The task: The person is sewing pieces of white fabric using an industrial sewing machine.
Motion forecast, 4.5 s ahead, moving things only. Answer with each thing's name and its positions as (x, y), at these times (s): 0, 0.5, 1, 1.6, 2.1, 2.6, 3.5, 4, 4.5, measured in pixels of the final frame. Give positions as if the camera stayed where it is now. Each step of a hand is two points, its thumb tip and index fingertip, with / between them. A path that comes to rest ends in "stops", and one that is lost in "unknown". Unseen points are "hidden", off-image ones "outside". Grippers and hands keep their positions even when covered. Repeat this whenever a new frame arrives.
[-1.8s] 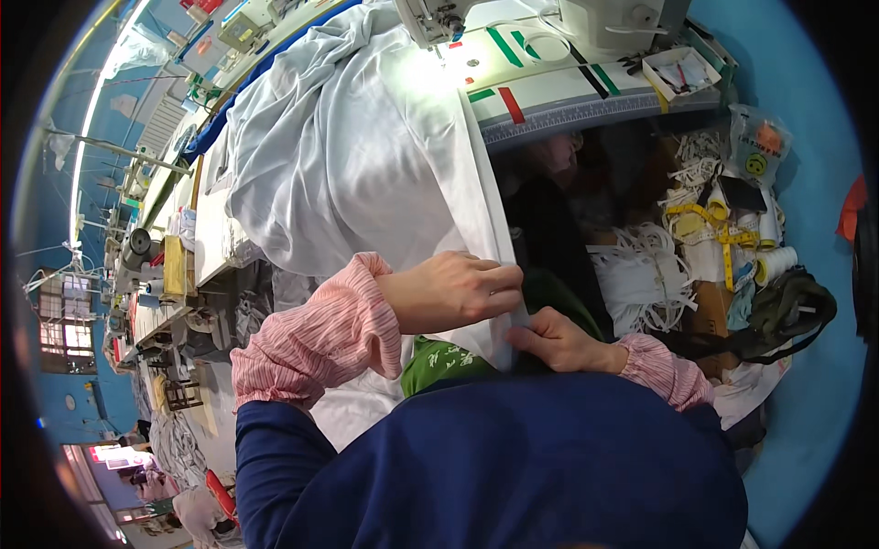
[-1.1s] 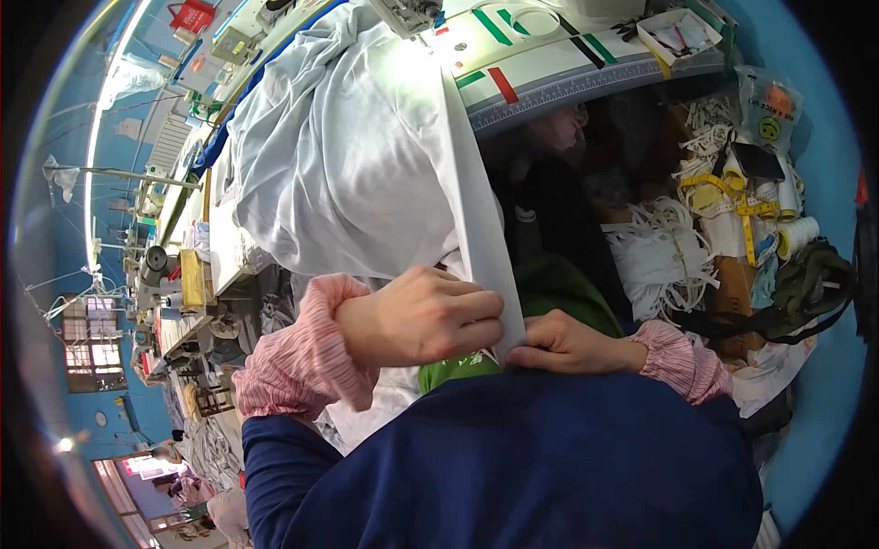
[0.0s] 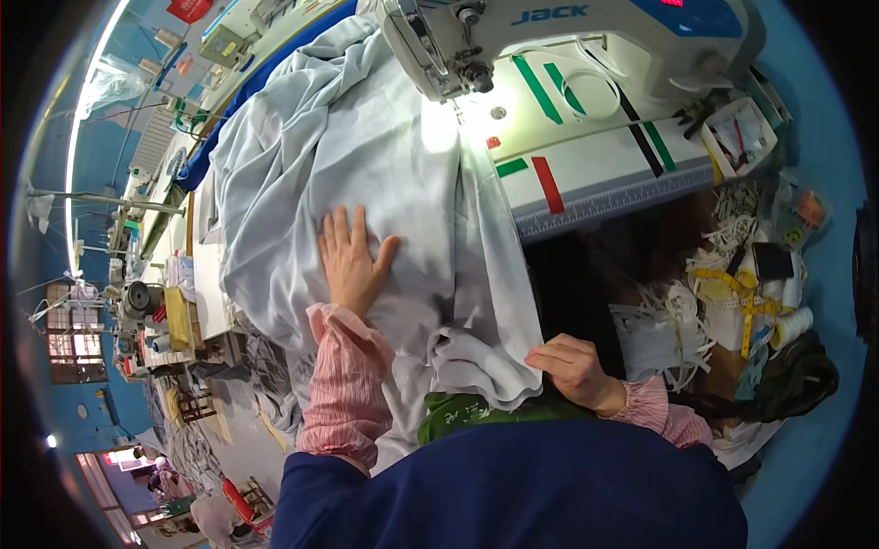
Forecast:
large white fabric piece: (378, 213) (388, 198) (396, 186) (398, 180) (400, 203) (374, 227) (395, 321) (402, 348) (412, 346)
left hand: (388, 238)/(356, 204) (352, 157)/(328, 141) (333, 95)/(321, 97) (321, 64)/(311, 63) (341, 77)/(330, 55) (401, 290)/(372, 244) (504, 429)/(539, 422) (509, 446)/(522, 441) (510, 451)/(525, 444)
right hand: (550, 359)/(533, 357) (528, 315)/(518, 305) (527, 243)/(503, 230) (486, 167)/(476, 157) (443, 350)/(381, 370) (539, 274)/(545, 248) (516, 462)/(509, 449) (511, 459)/(538, 458) (563, 402)/(545, 402)

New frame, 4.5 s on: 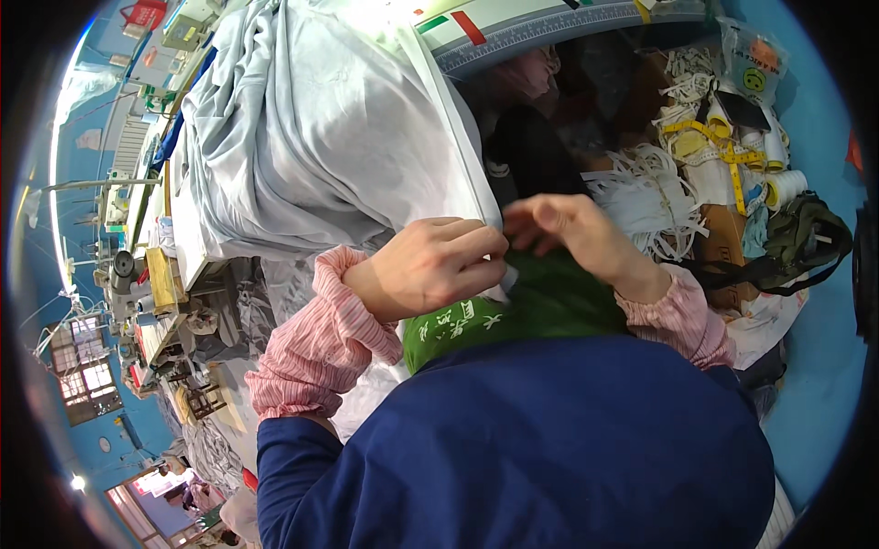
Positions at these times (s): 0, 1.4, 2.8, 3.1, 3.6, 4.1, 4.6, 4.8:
large white fabric piece: (336, 137) (316, 104) (337, 81) (341, 90) (330, 74) (282, 52) (262, 54) (261, 54)
left hand: (477, 282)/(492, 265) (496, 288)/(486, 277) (299, 51)/(279, 34) (297, 34)/(283, 20) (292, 28)/(285, 18) (369, 72)/(368, 47) (354, 39)/(353, 20) (354, 35)/(353, 19)
right hand: (524, 202)/(512, 225) (507, 228)/(489, 222) (457, 64)/(432, 59) (436, 41)/(416, 40) (431, 51)/(420, 44) (431, 42)/(421, 33) (414, 20)/(411, 15) (416, 19)/(414, 13)

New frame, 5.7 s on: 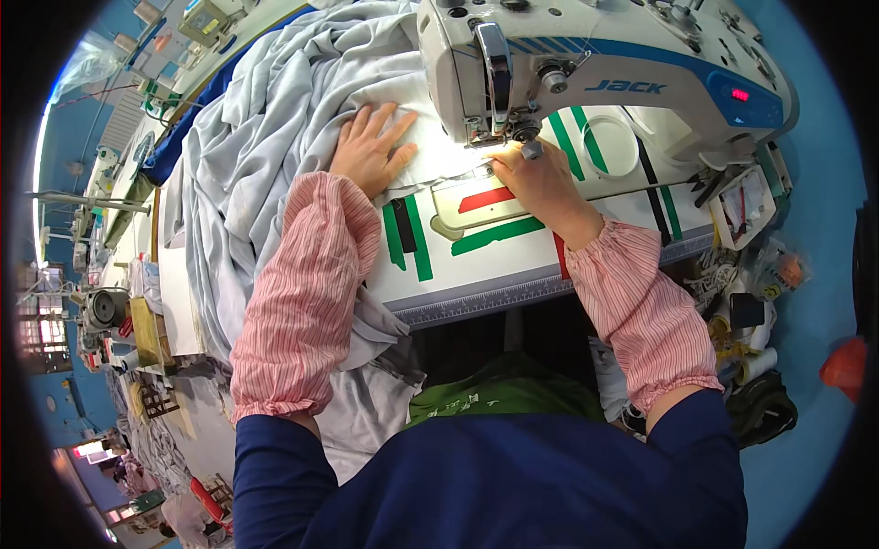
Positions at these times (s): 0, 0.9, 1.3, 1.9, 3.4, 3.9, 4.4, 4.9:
large white fabric piece: (282, 137) (316, 178) (326, 179) (318, 182) (325, 165) (332, 154) (321, 164) (320, 161)
narrow white ribbon strip: (610, 145) (610, 145) (610, 145) (510, 202) (489, 157) (491, 159) (487, 157) (481, 154)
left hand: (411, 148)/(409, 115) (492, 229)/(480, 181) (495, 227)/(482, 176) (469, 205)/(469, 199) (454, 180)/(444, 169) (444, 180)/(446, 167) (442, 178)/(444, 163) (437, 171)/(434, 162)
right hand: (494, 160)/(507, 160) (512, 299)/(506, 291) (597, 199)/(595, 186) (550, 199)/(553, 197) (529, 192)/(538, 152) (519, 195)/(545, 154) (518, 189)/(547, 159) (503, 143)/(511, 144)

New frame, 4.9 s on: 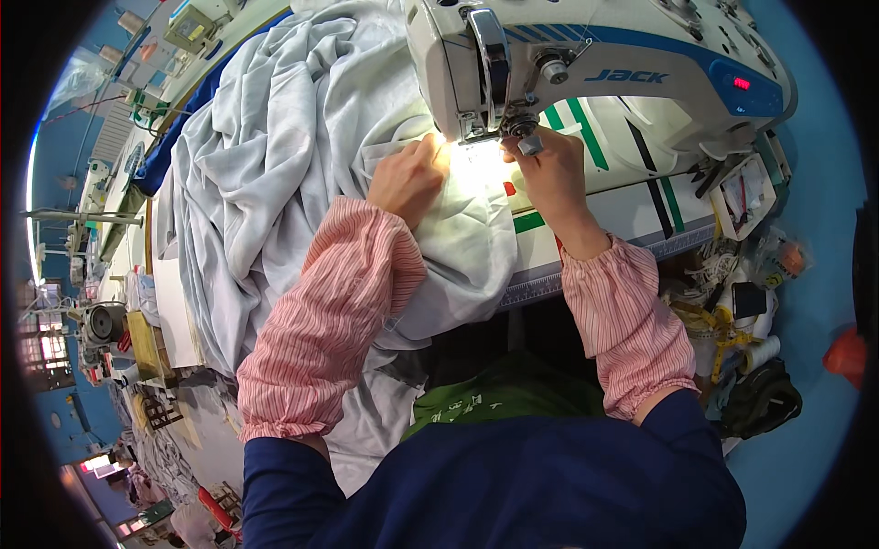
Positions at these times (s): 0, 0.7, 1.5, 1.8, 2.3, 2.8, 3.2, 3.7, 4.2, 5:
large white fabric piece: (309, 165) (316, 169) (289, 258) (304, 358) (366, 395) (399, 533) (402, 514) (367, 397) (332, 259) (386, 224)
left hand: (431, 169)/(427, 161) (434, 182)/(434, 173) (235, 247)/(225, 235) (315, 228)/(320, 204) (248, 266)/(245, 248) (459, 530)/(473, 527) (488, 522)/(494, 518) (515, 497)/(525, 488) (455, 184)/(449, 159) (429, 96)/(417, 65)
right hand: (498, 138)/(506, 140) (487, 197)/(514, 188) (357, 442)/(373, 416) (407, 530)/(391, 493) outside/(452, 525) (481, 536)/(480, 520) (506, 476)/(502, 465) (525, 443)/(517, 446) (530, 397)/(521, 396) (523, 310)/(505, 298)

